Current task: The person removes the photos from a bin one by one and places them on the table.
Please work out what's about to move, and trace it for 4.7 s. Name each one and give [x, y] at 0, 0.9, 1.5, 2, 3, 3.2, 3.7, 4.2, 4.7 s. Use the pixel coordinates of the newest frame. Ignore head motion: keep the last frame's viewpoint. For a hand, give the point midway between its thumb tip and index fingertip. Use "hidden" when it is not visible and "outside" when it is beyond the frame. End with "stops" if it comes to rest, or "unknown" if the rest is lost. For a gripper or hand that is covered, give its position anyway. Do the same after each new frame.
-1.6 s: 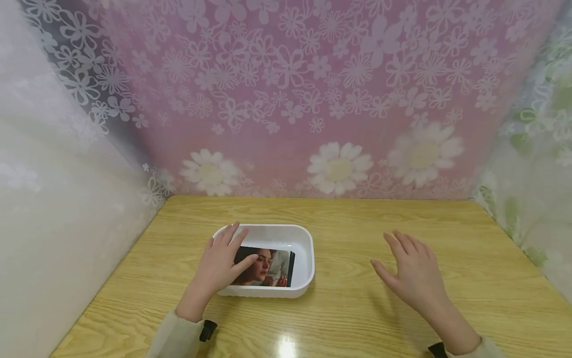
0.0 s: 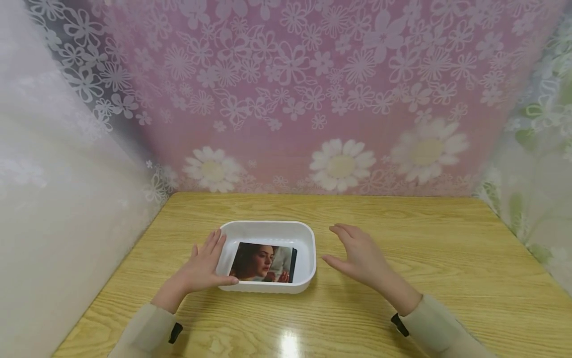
photo of a woman's face in close-up: [263, 263] [263, 263] [263, 263] [262, 262] [260, 260] [261, 260] [261, 258] [262, 252] [281, 218]
right hand: [332, 242] [286, 245] [275, 258] [278, 260] [281, 252] [281, 243] [282, 238] [287, 232] [313, 212]

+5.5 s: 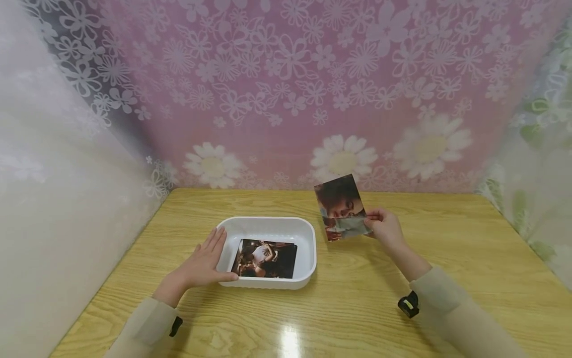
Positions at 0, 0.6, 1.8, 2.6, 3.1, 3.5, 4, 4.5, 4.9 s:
photo of a woman's face in close-up: [342, 208] [341, 223] [338, 234] stops
right hand: [370, 216] [366, 232] [362, 247] [363, 247] [354, 235] [342, 229] [312, 234] [286, 242] [279, 250]

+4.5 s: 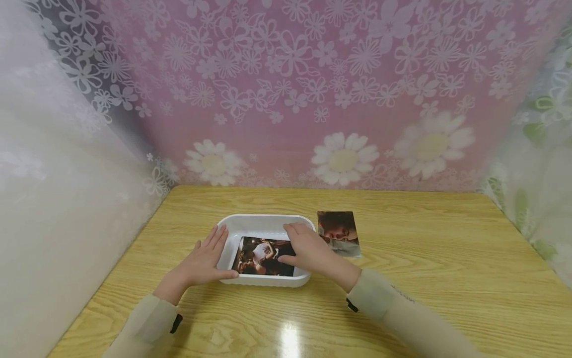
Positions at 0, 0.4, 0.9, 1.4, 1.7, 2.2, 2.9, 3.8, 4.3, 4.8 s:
photo of a dancing couple: [266, 257] [266, 257] [266, 257] [267, 256] [267, 256] [267, 254] [267, 254] [271, 247] [278, 224] [308, 216]
right hand: [287, 241] [280, 248] [279, 256] [282, 257] [281, 256] [284, 256] [291, 242] [293, 231] [308, 222] [338, 224]

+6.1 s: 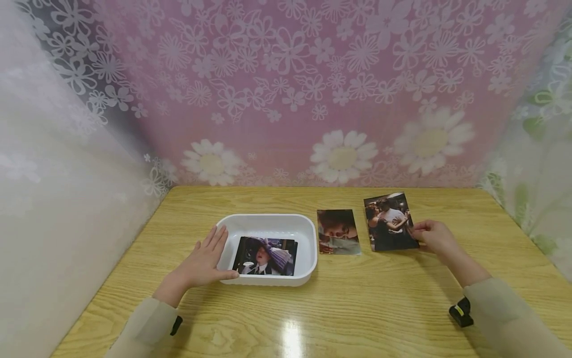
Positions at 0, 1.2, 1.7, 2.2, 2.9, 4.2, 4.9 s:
right hand: [415, 232] [416, 243] [415, 245] [412, 240] [375, 233] [309, 241] [284, 246]

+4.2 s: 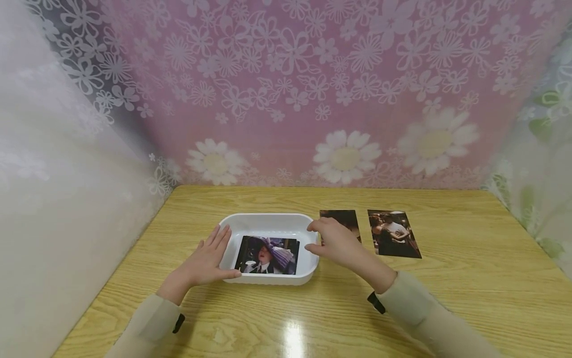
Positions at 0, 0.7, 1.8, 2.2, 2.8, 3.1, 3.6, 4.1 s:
photo of a woman in a purple hat: [267, 255] [267, 255] [266, 255] [267, 252] [270, 250] [269, 250] [270, 251] [273, 232]
right hand: [312, 240] [286, 246] [286, 257] [288, 255] [286, 248] [284, 244] [289, 233] [304, 220]

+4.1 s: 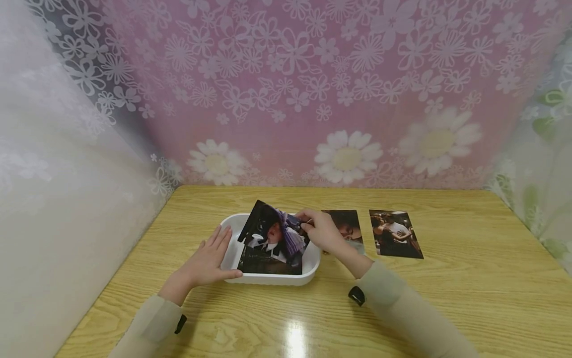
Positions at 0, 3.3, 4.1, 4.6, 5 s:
photo of a woman in a purple hat: [274, 233] [451, 237] stops
right hand: [305, 221] [464, 240] [362, 232] [315, 237] [296, 241]

